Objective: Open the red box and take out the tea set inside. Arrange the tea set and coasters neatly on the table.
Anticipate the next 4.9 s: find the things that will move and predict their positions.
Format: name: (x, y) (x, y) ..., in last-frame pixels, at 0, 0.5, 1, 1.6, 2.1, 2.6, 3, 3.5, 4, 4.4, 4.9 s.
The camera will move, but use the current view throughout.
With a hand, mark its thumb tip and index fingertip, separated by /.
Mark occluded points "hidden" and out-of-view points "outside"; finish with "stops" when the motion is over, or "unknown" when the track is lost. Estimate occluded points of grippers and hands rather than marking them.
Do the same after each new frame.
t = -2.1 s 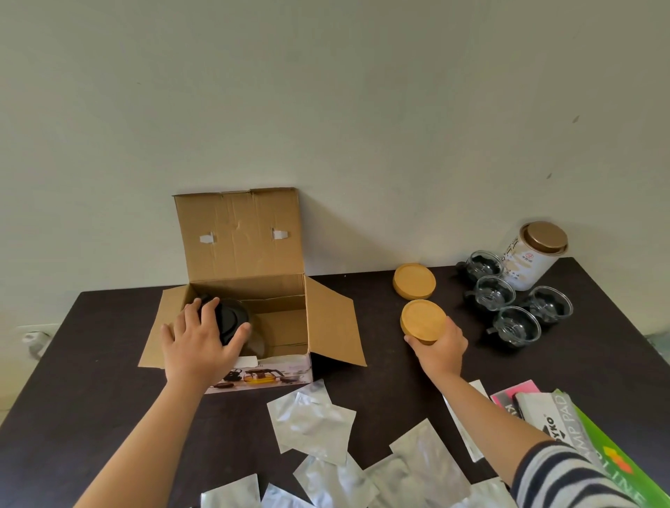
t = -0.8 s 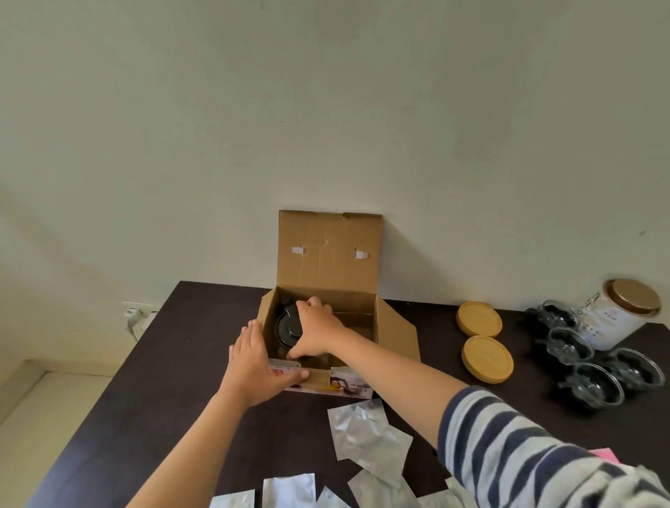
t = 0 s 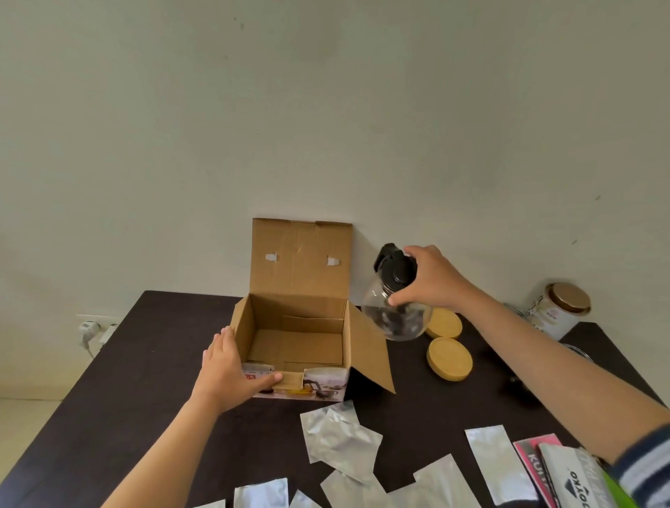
red cardboard box: (297, 344) (298, 342) (297, 341) (298, 341) (272, 349) (255, 343) (264, 337) (268, 337) (266, 335) (257, 341) (262, 341)
glass teapot with black lid: (397, 296) (402, 326) (386, 326) (392, 325) stops
left hand: (283, 373)/(233, 322) (283, 372)/(232, 323) (283, 373)/(233, 324) (272, 349)/(230, 325) (220, 364)/(190, 374) (241, 374)/(189, 337) (253, 381)/(211, 337) (253, 381)/(213, 337) (256, 381)/(199, 335) (246, 370)/(215, 340) (208, 358)/(212, 353)
right hand: (388, 302)/(404, 248) (390, 327)/(409, 289) (375, 327)/(395, 289) (380, 342)/(403, 329) (325, 370)/(322, 378) (315, 348)/(323, 337) (305, 358)/(309, 340) (297, 274)/(325, 257) (287, 277)/(320, 235) (295, 343)/(311, 315) (299, 353)/(301, 332)

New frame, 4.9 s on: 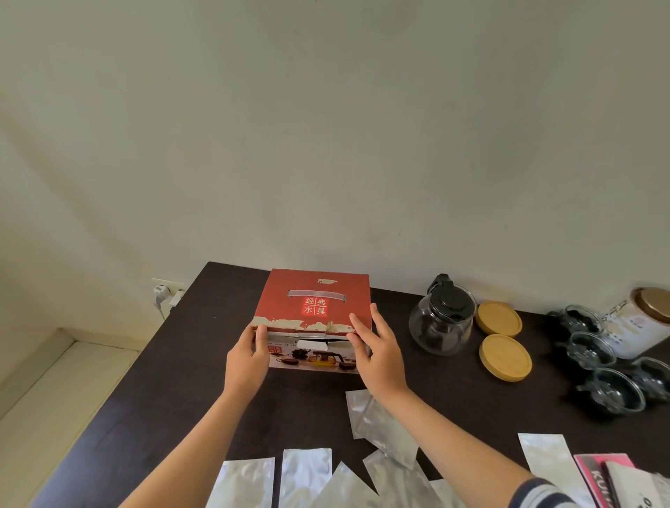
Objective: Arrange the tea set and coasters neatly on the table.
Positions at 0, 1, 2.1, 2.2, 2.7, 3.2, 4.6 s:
red cardboard box: (314, 317) (316, 318) (315, 317) (315, 317) (314, 315) (331, 302) (352, 289)
left hand: (265, 328)/(268, 324) (268, 328)/(256, 309) (267, 327)/(258, 314) (267, 328)/(258, 314) (269, 326)/(261, 312) (287, 304)/(276, 298) (465, 386)/(432, 358)
right hand: (351, 333)/(352, 313) (322, 356)/(320, 346) (323, 354)/(323, 346) (324, 349)/(325, 342) (321, 333)/(336, 300) (349, 324)/(373, 288) (496, 368)/(523, 343)

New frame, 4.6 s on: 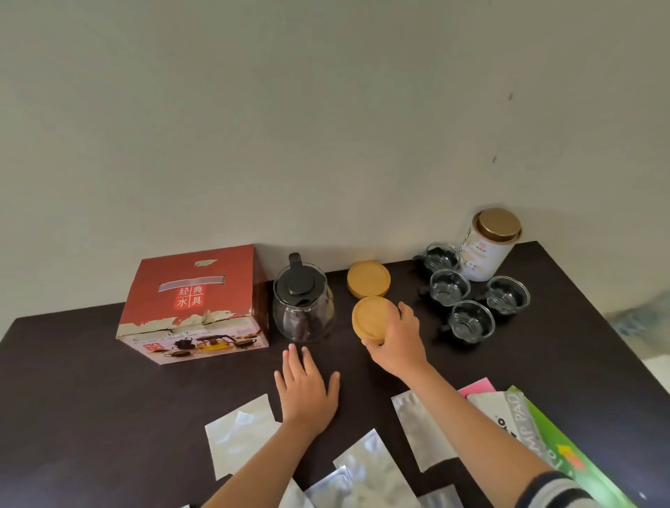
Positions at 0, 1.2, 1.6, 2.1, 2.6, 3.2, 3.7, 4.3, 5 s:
round wooden coaster: (374, 317) (399, 314) stops
round wooden coaster: (368, 279) (368, 279) (368, 279) (362, 273) (346, 275) (390, 269) (388, 269) (387, 263) (387, 263)
right hand: (364, 338)/(387, 301) (391, 340)/(401, 294) (389, 337)/(397, 307) (345, 292)/(374, 265) (330, 298)/(357, 267) (377, 290)/(398, 261) (377, 285)/(395, 270) (415, 260)/(438, 245) (420, 262)/(448, 243)

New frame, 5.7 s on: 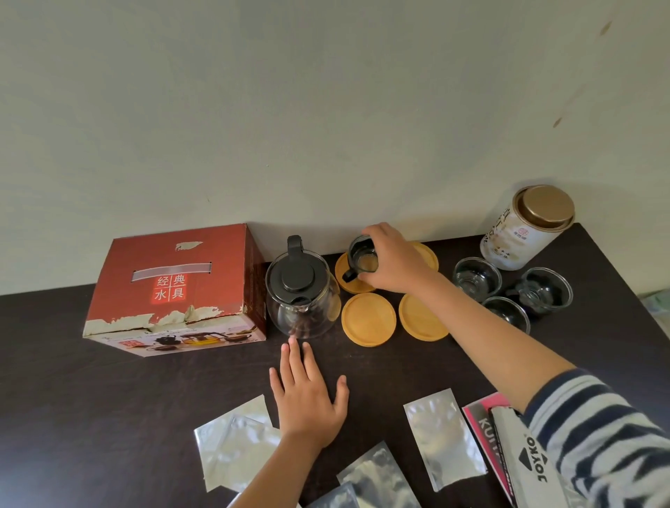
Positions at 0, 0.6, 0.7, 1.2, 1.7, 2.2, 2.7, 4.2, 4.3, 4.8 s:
glass cup with black handle: (476, 279) (476, 279) (476, 279) (472, 276) (471, 276) (422, 252) stops
glass cup with black handle: (507, 314) (507, 314) (507, 314) (507, 314) (507, 314) (507, 314) (507, 314) (503, 322) (500, 319) (394, 309)
right hand: (357, 274)/(362, 230) (353, 279)/(356, 235) (352, 280)/(359, 234) (450, 294)/(484, 249) (456, 294)/(485, 265) (416, 273)/(432, 231) (411, 273)/(435, 230) (477, 322)/(523, 315) (474, 320)/(522, 313) (371, 321)/(404, 298)

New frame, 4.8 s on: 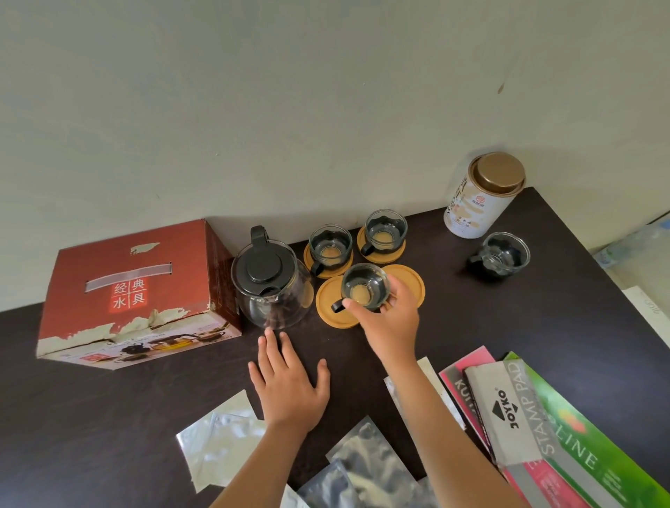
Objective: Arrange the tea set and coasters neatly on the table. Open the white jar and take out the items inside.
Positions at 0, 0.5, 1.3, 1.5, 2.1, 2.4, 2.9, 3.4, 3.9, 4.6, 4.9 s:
glass cup with black handle: (363, 287) (348, 292) stops
glass cup with black handle: (502, 255) (502, 255) (503, 253) (504, 251) (435, 272) (406, 284) stops
white jar: (481, 201) (481, 201) (481, 201) (481, 201) (481, 201) (481, 201) (481, 201) (481, 201) (481, 201) (482, 202) (467, 200)
gold jar lid: (499, 172) (499, 172) (499, 172) (499, 172) (499, 172) (499, 172) (499, 172) (499, 172) (499, 172) (500, 169) (530, 193)
left hand: (320, 361)/(284, 341) (320, 361)/(284, 340) (320, 362)/(284, 342) (320, 361)/(284, 342) (320, 362)/(283, 342) (322, 361)/(285, 342) (319, 355)/(281, 336) (333, 357)/(319, 346) (500, 248)/(452, 214) (503, 209)/(464, 181) (497, 210)/(446, 183)
right hand: (344, 302)/(375, 276) (328, 308)/(370, 275) (477, 246)/(538, 253) (479, 246)/(531, 249) (412, 277)/(454, 259) (384, 290)/(426, 266) (381, 301)/(436, 273) (418, 325)/(473, 290) (523, 209)/(547, 183) (487, 181)/(510, 152) (513, 208)/(545, 177)

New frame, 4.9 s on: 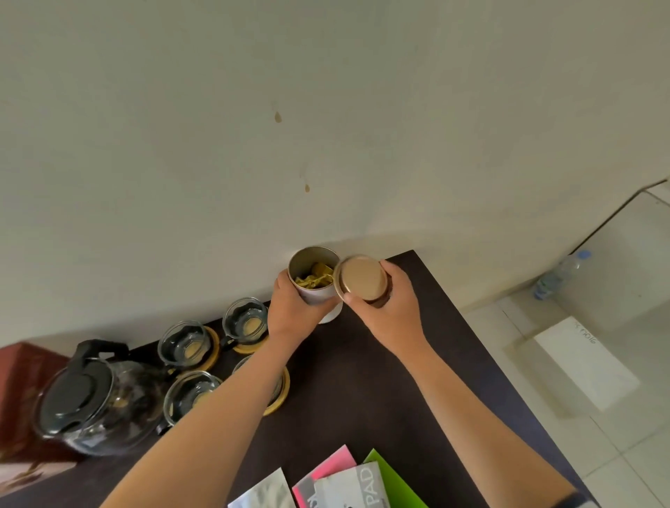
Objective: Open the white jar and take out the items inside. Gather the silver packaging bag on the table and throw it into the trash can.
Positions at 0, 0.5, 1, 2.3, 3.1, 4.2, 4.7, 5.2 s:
white jar: (317, 285) (304, 290) (303, 291) (283, 322) stops
gold jar lid: (362, 280) (330, 357) (327, 356) (313, 386) stops
silver packaging bag: (265, 493) (265, 493) (265, 493) (265, 493) (278, 507) hidden hidden hidden
left hand: (344, 295)/(300, 267) (324, 306)/(282, 273) (326, 309)/(278, 276) outside outside outside outside outside
right hand: (345, 298)/(374, 263) (318, 376)/(348, 330) (313, 375)/(348, 329) outside outside outside outside outside

